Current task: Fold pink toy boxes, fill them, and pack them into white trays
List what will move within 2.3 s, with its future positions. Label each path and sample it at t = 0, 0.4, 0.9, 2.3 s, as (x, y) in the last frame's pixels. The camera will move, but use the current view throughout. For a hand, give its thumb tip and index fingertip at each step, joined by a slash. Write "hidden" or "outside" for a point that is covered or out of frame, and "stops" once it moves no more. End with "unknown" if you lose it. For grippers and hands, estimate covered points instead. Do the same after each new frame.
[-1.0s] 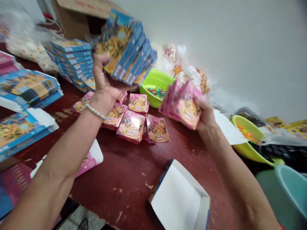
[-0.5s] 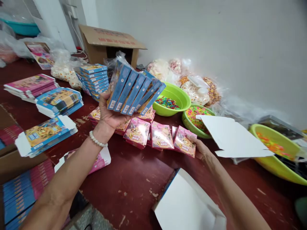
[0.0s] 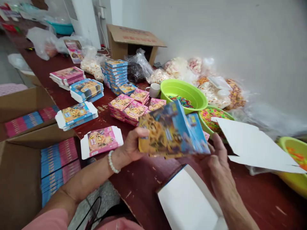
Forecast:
stack of blue toy boxes: (173, 131) (144, 153) (132, 155) (205, 224)
left hand: (147, 128)/(158, 123) (125, 155)/(139, 144) (120, 163)/(127, 151) outside/(196, 189)
right hand: (210, 148)/(211, 133) (165, 165)/(169, 148) (146, 162)/(150, 146) outside/(222, 212)

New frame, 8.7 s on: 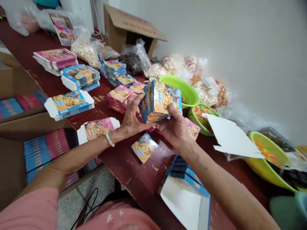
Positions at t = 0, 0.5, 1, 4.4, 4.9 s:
stack of blue toy boxes: (188, 176) (188, 176) (188, 176) (193, 168) (190, 165)
stack of blue toy boxes: (161, 101) (175, 133) (150, 174) (206, 213) (199, 216)
left hand: (158, 126)/(147, 93) (142, 154)/(138, 140) (139, 156)/(138, 147) (179, 183)/(188, 150) (170, 176)/(185, 149)
right hand: (168, 103)/(162, 101) (180, 141)/(178, 127) (153, 185)/(158, 158) outside/(199, 220) (219, 209)/(204, 205)

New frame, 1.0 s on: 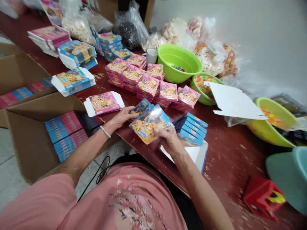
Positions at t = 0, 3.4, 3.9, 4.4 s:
stack of blue toy boxes: (152, 125) (202, 157) (194, 155) (183, 149)
left hand: (142, 116)/(141, 113) (180, 140)/(189, 113) (172, 136)/(186, 113) (178, 126)/(187, 114)
right hand: (153, 130)/(158, 115) (192, 173)/(197, 164) (212, 148)/(200, 150) (169, 159)/(189, 141)

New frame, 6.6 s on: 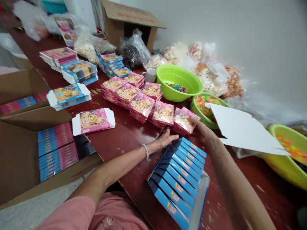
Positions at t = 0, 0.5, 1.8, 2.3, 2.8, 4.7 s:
stack of pink toy boxes: (184, 121) (186, 121) (199, 131) (201, 133) (251, 169) hidden

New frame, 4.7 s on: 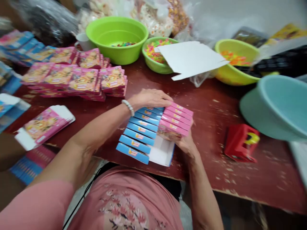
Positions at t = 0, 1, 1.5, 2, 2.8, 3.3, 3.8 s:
stack of pink toy boxes: (37, 77) (37, 77) (37, 77) (39, 75) (39, 75) (23, 73) (1, 70)
left hand: (171, 104)/(171, 104) (118, 81)/(118, 67) (30, 67)/(38, 79) (39, 72)/(41, 77) (36, 69)/(40, 75) unknown

